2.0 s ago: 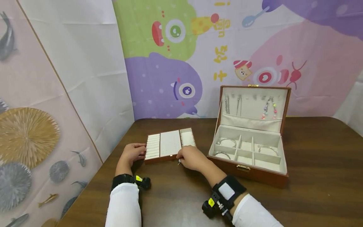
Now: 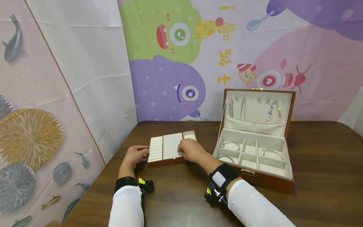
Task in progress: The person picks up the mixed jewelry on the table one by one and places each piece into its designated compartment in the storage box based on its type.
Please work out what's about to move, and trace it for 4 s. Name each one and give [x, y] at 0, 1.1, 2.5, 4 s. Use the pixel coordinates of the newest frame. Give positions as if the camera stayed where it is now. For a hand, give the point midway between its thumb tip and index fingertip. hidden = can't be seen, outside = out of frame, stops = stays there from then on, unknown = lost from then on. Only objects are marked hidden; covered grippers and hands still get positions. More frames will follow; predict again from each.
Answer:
pearl stud earring: hidden hidden [179, 152] [180, 143]
right hand: [179, 149] [191, 157] [176, 150] [192, 146]

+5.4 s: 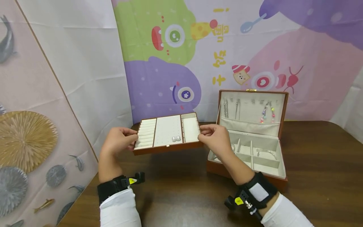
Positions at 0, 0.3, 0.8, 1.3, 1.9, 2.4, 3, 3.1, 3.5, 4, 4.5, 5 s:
brown jewelry tray with cream lining: [168, 132] [181, 131] [196, 129] [211, 127] [230, 132] [245, 138] [255, 144] [252, 145] [248, 148] [247, 151] stops
left hand: [138, 135] [149, 132] [161, 129] [175, 127] [191, 132] [205, 134] [216, 135] [215, 136] [213, 141] [208, 144] [209, 144] [217, 107]
right hand: [197, 131] [211, 132] [228, 133] [243, 132] [260, 131] [275, 138] [284, 147] [282, 148] [277, 151] [274, 153] [273, 153] [281, 110]

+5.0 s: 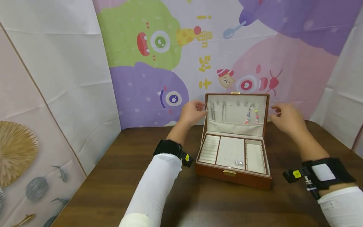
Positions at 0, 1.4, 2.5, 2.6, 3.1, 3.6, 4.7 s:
brown leather jewelry box: [234, 149] [234, 150] [234, 156] [234, 156] [234, 156] [224, 150] [206, 144]
left hand: [204, 109] [198, 112] [197, 150] [199, 143] [200, 138] [193, 141] [200, 148]
right hand: [263, 111] [262, 117] [259, 160] [257, 153] [258, 148] [242, 139] [207, 147]

